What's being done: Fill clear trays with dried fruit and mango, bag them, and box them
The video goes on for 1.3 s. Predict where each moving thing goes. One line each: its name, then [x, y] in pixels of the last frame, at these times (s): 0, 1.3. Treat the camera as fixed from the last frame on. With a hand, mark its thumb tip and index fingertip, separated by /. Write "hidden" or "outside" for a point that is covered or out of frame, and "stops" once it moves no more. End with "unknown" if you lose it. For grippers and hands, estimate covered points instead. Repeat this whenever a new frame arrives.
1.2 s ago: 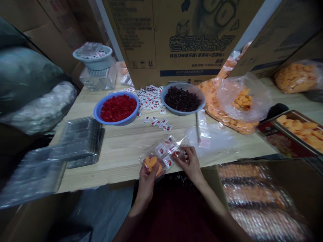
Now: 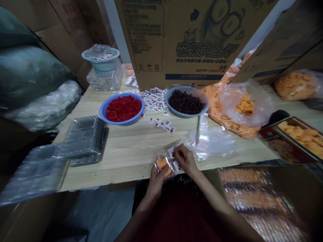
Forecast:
filled clear snack tray: [170, 161] [184, 152]
clear plastic bag: [172, 158] [182, 154]
left hand: [169, 165]/[166, 159] [175, 166]/[173, 161]
right hand: [177, 152]/[176, 155] [176, 172]/[177, 176]

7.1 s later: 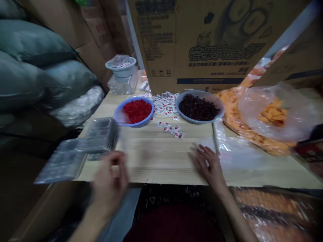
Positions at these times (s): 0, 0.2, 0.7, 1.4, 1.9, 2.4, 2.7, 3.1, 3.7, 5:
clear compartment tray: [121, 136] [175, 160] [167, 162] [169, 155] stops
red dried fruit piece: hidden hidden hidden hidden [162, 133] [181, 151] stops
dark dried fruit piece: hidden hidden hidden hidden [198, 125] [188, 150] [186, 149] [184, 149] [180, 148] [180, 148]
left hand: [123, 160]/[124, 155] [168, 162]/[169, 164] [130, 123]/[130, 121] [143, 118]/[142, 117] [161, 132]/[163, 130] [183, 151]/[184, 153] [183, 153]/[184, 156] [153, 124]/[156, 122] [140, 115]/[141, 115] [183, 160]/[184, 160]
right hand: [196, 158]/[195, 150] [184, 164]/[185, 152] [175, 152]/[170, 148] [203, 111]/[203, 110] [198, 124]/[198, 123] [190, 153]/[187, 150] [188, 153]/[185, 148] [183, 154]/[180, 154] [205, 115]/[203, 115] [184, 168]/[183, 156]

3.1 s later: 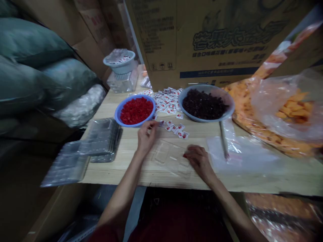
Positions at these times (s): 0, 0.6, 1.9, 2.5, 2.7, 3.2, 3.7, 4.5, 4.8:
red dried fruit piece: hidden hidden hidden hidden [137, 110] [184, 159] [187, 166] stops
left hand: [154, 125]/[157, 123] [141, 114]/[142, 114] [188, 163]/[188, 163] [145, 117]/[144, 115] [140, 109]/[138, 110] [185, 161]/[187, 160] [186, 162]/[190, 161] [104, 134]/[105, 132] [107, 141]/[104, 143]
right hand: [188, 156]/[184, 156] [212, 113]/[209, 112] [188, 172]/[187, 159] [191, 162]/[186, 158] [196, 164]/[192, 158] [201, 174]/[197, 172] [201, 171]/[196, 169] [195, 178]/[191, 167] [202, 175]/[197, 167]

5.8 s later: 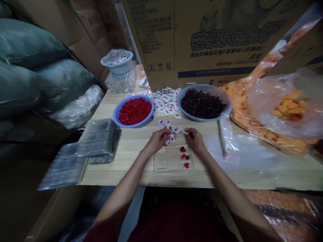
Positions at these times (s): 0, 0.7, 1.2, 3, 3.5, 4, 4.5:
small white and red sachet: [170, 138] [174, 152] stops
small white and red sachet: [184, 132] [179, 164] [176, 164] [177, 168] stops
orange mango piece: hidden hidden hidden hidden [284, 122] [169, 157] [165, 157]
orange mango piece: hidden hidden hidden hidden [267, 131] [168, 169] [177, 165]
left hand: [170, 136]/[172, 136] [173, 152]/[176, 150] [175, 162]/[176, 158] unknown
right hand: [187, 135]/[186, 134] [183, 166]/[179, 161] [177, 168]/[173, 163] unknown

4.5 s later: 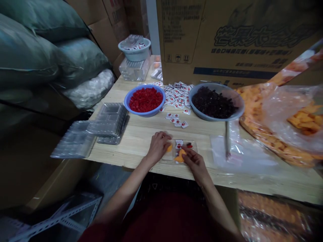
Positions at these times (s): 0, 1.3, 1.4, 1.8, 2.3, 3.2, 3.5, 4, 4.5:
clear tray lid: hidden hidden hidden hidden hidden [110, 117] [109, 118] [139, 124] [199, 154]
orange mango piece: [180, 157] [167, 158] stops
left hand: [170, 144]/[172, 141] [181, 158]/[183, 144] [160, 144]/[161, 133] [117, 120]/[116, 123] unknown
right hand: [183, 154]/[182, 147] [192, 147]/[178, 143] [195, 149]/[184, 144] [187, 154]/[187, 146] [189, 154]/[188, 146] [194, 157]/[193, 150] [194, 158]/[194, 150] [182, 152]/[178, 144] [212, 154]/[214, 147]

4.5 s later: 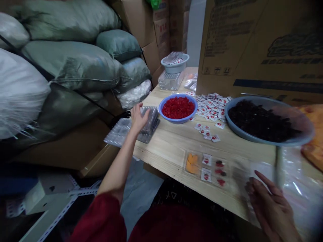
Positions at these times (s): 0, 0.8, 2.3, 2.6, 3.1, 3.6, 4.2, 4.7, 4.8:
clear compartment tray: [206, 168] [206, 168] [206, 168] [209, 169] [215, 179] [204, 161] [204, 161] [211, 163] [212, 163]
clear tray lid: [233, 176] [210, 172] [206, 165] [209, 168] [215, 178] [205, 161] [205, 161] [211, 162] [213, 163]
red dried fruit piece: [220, 165] [220, 165] [220, 165] [223, 167] [231, 175] [217, 154] [216, 153] [224, 156] [225, 156]
dark dried fruit piece: [219, 163] [219, 163] [219, 163] [223, 164] [230, 172] [216, 151] [216, 151] [223, 153] [225, 153]
red dried fruit piece: [219, 171] [219, 171] [219, 171] [222, 174] [232, 185] [220, 160] [219, 161] [227, 163] [229, 164]
dark dried fruit piece: [224, 173] [224, 173] hidden [226, 176] [237, 187] [223, 160] [224, 160] [232, 163] [234, 163]
red dried fruit piece: [221, 182] [221, 182] [221, 182] [224, 185] [236, 196] [224, 169] [224, 170] [233, 173] [235, 173]
small white and red sachet: [207, 160] [207, 160] [207, 160] [210, 161] [217, 171] [206, 153] [206, 154] [213, 156] [214, 156]
small white and red sachet: [206, 175] [206, 175] [206, 175] [210, 176] [220, 189] [211, 168] [210, 170] [218, 172] [220, 173]
orange mango piece: [193, 159] [193, 159] [193, 159] [196, 159] [201, 171] [193, 157] [192, 158] [198, 160] [200, 160]
orange mango piece: [192, 169] [192, 169] [192, 169] [194, 169] [201, 182] [194, 167] [193, 169] [200, 171] [201, 171]
narrow pack of plastic bags: [291, 174] [291, 174] [291, 174] [291, 174] [291, 174] [305, 164] outside stops
clear plastic bag: hidden hidden hidden hidden hidden hidden [285, 190] [290, 192] [294, 191]
left hand: [150, 111]/[146, 106] [156, 114]/[155, 115] [191, 155]/[187, 148] [193, 158]/[190, 158] [204, 176]/[204, 170] [198, 163]/[196, 158] [197, 164]/[195, 158] unknown
right hand: [254, 180]/[256, 173] [238, 180]/[240, 169] [229, 172]/[233, 164] [233, 174]/[237, 166] [250, 188]/[249, 177] [295, 180]/[311, 169] [280, 196]/[274, 195] [269, 186]/[285, 198] [275, 185]/[285, 199]

